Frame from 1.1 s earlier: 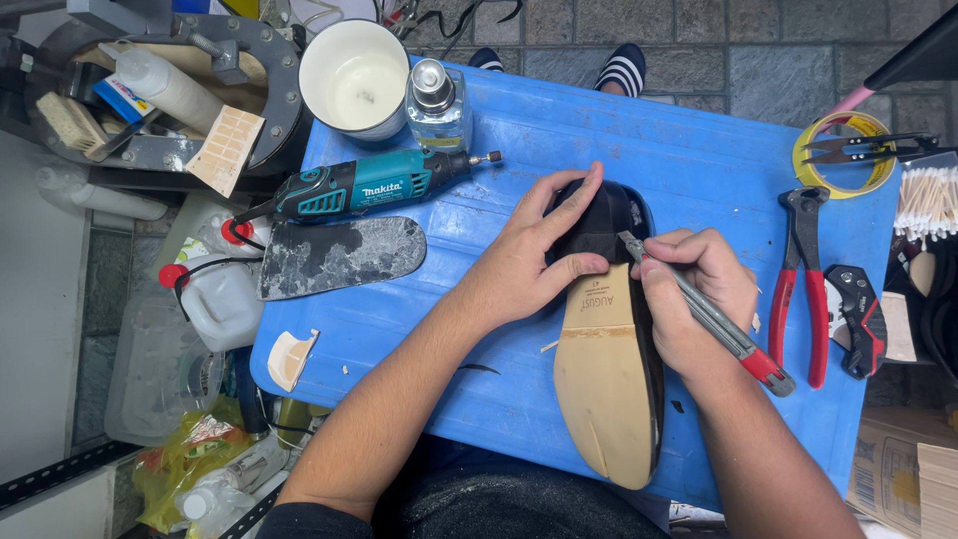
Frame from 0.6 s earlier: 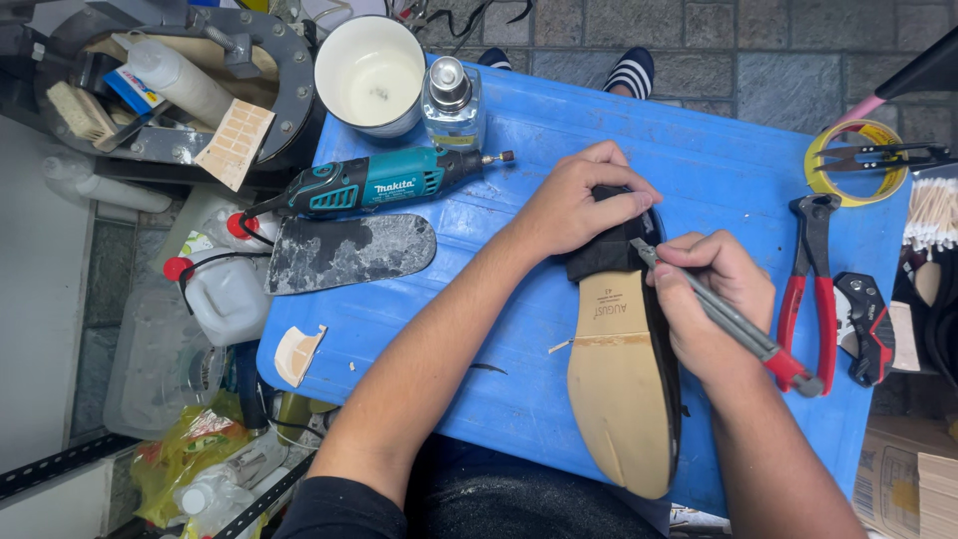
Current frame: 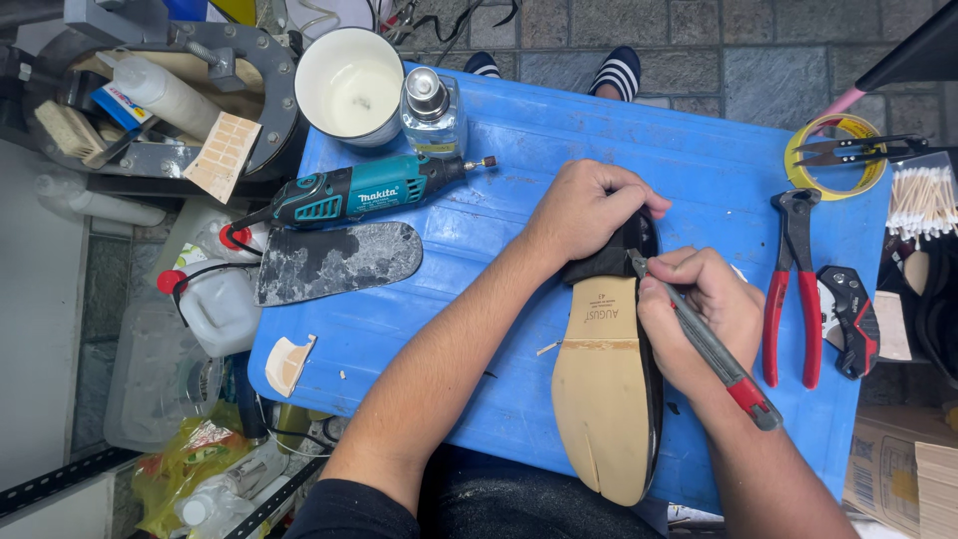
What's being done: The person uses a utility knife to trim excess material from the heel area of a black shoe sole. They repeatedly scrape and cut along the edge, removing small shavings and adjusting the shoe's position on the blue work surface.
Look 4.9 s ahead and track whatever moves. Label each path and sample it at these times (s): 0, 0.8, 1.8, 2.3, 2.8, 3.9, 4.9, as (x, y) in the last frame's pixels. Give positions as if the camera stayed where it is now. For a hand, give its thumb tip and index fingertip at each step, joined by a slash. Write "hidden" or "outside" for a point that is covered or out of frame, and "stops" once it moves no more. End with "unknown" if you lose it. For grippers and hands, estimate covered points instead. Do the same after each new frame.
black shoe with tan sole: (606, 347) (604, 346) (609, 348) (607, 349) (625, 343) (645, 216) (644, 213)
grey and red utility knife: (705, 343) (705, 356) (715, 337) (705, 348) (783, 356) (856, 297) (665, 209)
left hand: (644, 192)/(662, 200) (641, 189)/(657, 200) (640, 188)/(660, 198) (638, 188)/(658, 198) (604, 171)/(627, 179) (609, 218)/(552, 173) (565, 269)/(575, 151)
right hand: (649, 280)/(656, 278) (649, 297)/(659, 301) (660, 276)/(667, 276) (653, 286)/(663, 290) (715, 300)/(724, 305) (839, 239)/(886, 211) (663, 213)/(664, 194)

